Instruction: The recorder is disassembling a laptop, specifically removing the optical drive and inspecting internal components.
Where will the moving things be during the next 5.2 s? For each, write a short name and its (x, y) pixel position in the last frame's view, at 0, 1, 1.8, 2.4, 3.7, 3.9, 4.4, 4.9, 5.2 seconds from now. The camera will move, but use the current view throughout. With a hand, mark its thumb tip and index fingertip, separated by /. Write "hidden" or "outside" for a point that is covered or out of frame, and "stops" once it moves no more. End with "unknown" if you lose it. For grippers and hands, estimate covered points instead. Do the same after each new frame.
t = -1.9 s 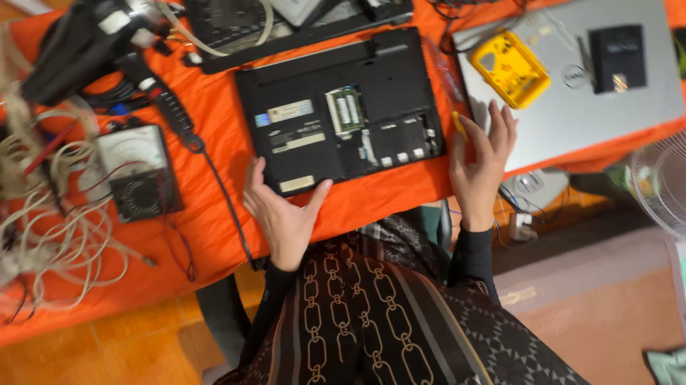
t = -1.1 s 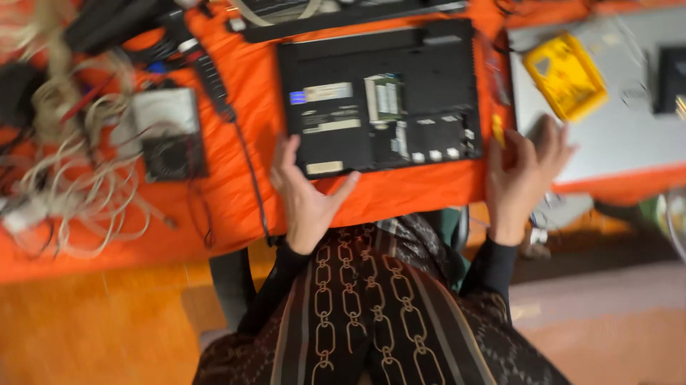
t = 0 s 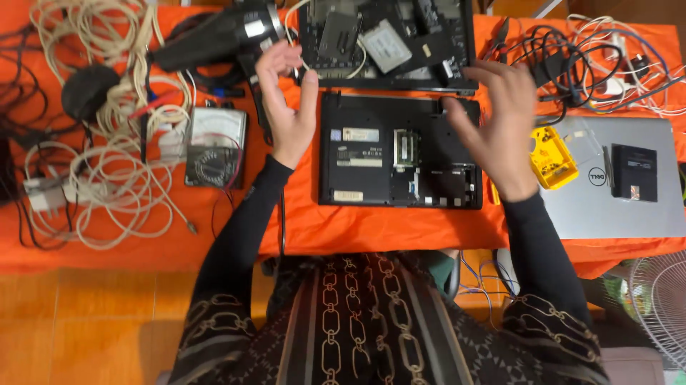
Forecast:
silver 2.5-inch SSD: (385, 46) (385, 27) (278, 61) (281, 66) (285, 69) (289, 69) (306, 77) (337, 109) (345, 109)
dark metal drive caddy bracket: (339, 36) (339, 36) (339, 36) (339, 36) (336, 32) (335, 15) (368, 63) (367, 113) (365, 133)
left hand: (312, 77)/(287, 48) (319, 86)/(300, 56) (275, 66)/(285, 46) (279, 68)/(288, 50) (280, 73)/(294, 57) (282, 73)/(296, 57) (303, 82)/(313, 66) (341, 112)/(349, 104) (349, 113)/(354, 102)
right hand: (450, 103)/(469, 79) (380, 54)/(403, 36) (338, 43)/(344, 19) (348, 48)/(353, 44) (350, 33)/(360, 33) (355, 10)/(363, 10) (389, 53)/(378, 50) (373, 125)/(374, 98) (365, 146)/(362, 111)

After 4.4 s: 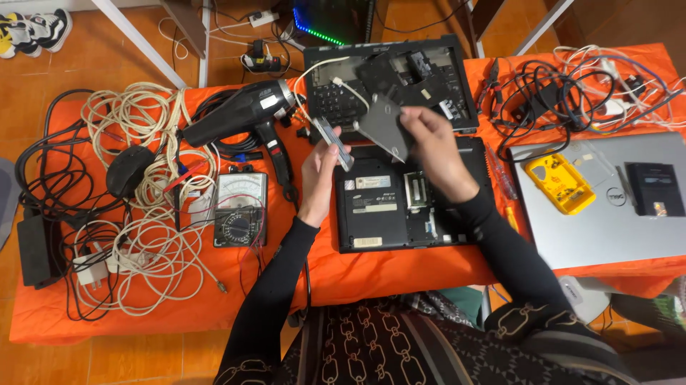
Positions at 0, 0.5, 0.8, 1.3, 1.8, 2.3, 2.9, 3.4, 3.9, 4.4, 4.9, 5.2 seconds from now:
silver 2.5-inch SSD: (332, 142) (362, 166) (370, 165) (366, 165) (364, 168) (375, 184) (375, 174) (378, 173) (378, 163) (383, 173) (370, 173) (386, 192)
dark metal drive caddy bracket: (386, 126) (394, 164) (398, 183) (397, 180) (395, 177) (401, 186) (402, 188) (405, 171) (394, 170) hidden hidden hidden
left hand: (332, 148)/(338, 132) (367, 169)/(372, 161) (374, 170)/(376, 159) (371, 171)/(376, 162) (367, 179)/(375, 162) (380, 191)/(384, 177) (372, 188)/(382, 172) (385, 180)/(387, 160) (393, 177)/(377, 154) (380, 185)/(386, 157) (381, 182)/(378, 157) (385, 190)/(391, 186)
right hand: (405, 118)/(394, 115) (396, 178)/(395, 155) (392, 198)/(387, 168) (394, 203)/(388, 169) (389, 214)/(383, 178) (380, 232)/(392, 155) (386, 227)/(393, 155) (388, 209)/(398, 139) (385, 197)/(388, 155) (406, 179)/(398, 136) (387, 203)/(389, 153) (388, 221)/(398, 152)

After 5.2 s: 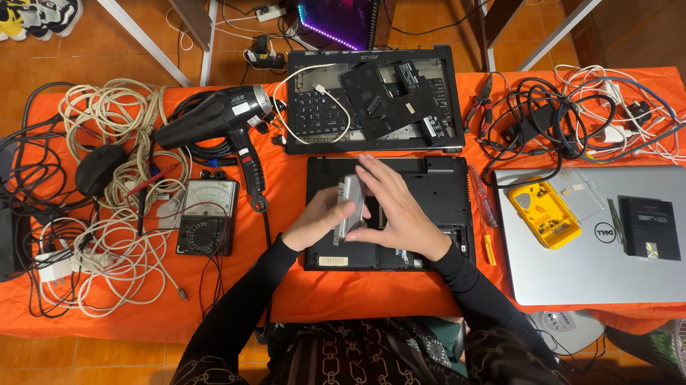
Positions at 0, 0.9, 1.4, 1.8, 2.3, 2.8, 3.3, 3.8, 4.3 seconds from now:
silver 2.5-inch SSD: (349, 206) (355, 213) (354, 209) (355, 211) (369, 200) (349, 201) (340, 182) (339, 182) (343, 178)
dark metal drive caddy bracket: hidden (342, 211) (340, 205) (338, 208) (335, 195) (330, 172) (319, 161) stops
left hand: (347, 205)/(363, 197) (345, 200)/(357, 205) (333, 196)/(359, 201) (337, 200)/(360, 200) (329, 187)/(357, 192) (339, 188)/(358, 175) (332, 182)/(337, 169) (333, 182)/(335, 164) (323, 184)/(338, 164)
right hand: (348, 238)/(359, 166) (351, 244)/(354, 179) (351, 241)/(357, 174) (348, 243)/(355, 177) (361, 235)/(393, 161) (353, 240)/(369, 163) (348, 216)/(357, 170) (344, 224)/(354, 169) (353, 219)/(360, 165)

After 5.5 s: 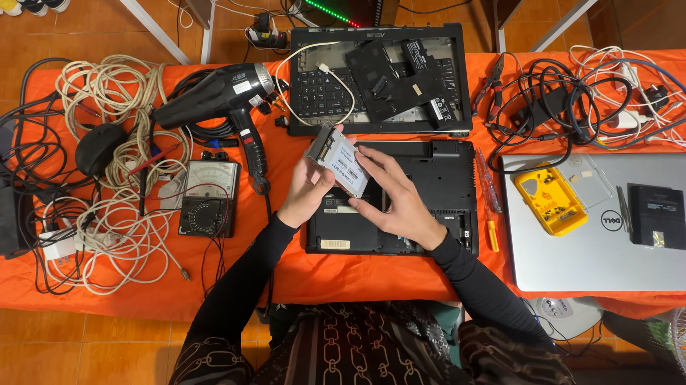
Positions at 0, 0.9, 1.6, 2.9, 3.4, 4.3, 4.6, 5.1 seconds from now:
silver 2.5-inch SSD: (343, 164) (343, 170) (352, 189) (354, 190) (357, 192) stops
dark metal drive caddy bracket: (320, 145) (335, 140) hidden (358, 192) stops
left hand: (331, 176)/(338, 130) (328, 161)/(343, 138) (356, 181)/(359, 145) (361, 196)/(369, 177) stops
right hand: (351, 206)/(356, 156) (352, 206)/(352, 169) (344, 228)/(356, 154) (345, 227)/(357, 157) (347, 228)/(361, 156) stops

